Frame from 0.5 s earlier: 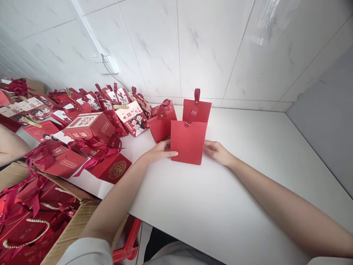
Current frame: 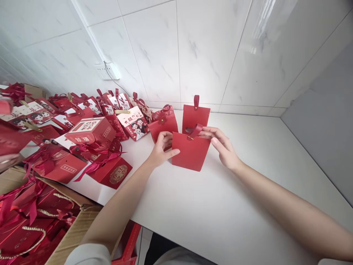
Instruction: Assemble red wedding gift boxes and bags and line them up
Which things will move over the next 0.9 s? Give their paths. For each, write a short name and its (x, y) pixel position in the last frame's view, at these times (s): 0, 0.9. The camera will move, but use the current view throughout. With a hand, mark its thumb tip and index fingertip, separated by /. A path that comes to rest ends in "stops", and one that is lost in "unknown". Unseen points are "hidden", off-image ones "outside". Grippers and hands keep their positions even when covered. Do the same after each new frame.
plain red gift bag with strap: (190, 152) (188, 158)
left hand: (179, 152)/(174, 134) (186, 148)/(186, 146)
right hand: (210, 139)/(202, 130) (184, 139)/(191, 144)

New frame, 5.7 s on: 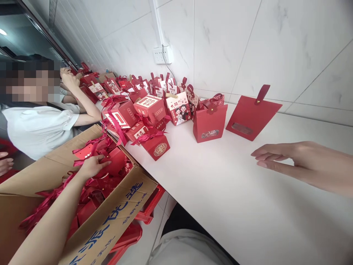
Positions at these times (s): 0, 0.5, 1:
left hand: (115, 162)/(105, 166) (116, 161)/(109, 153) (158, 134)/(149, 129)
right hand: (261, 163)/(252, 159) (269, 158)/(258, 155) unknown

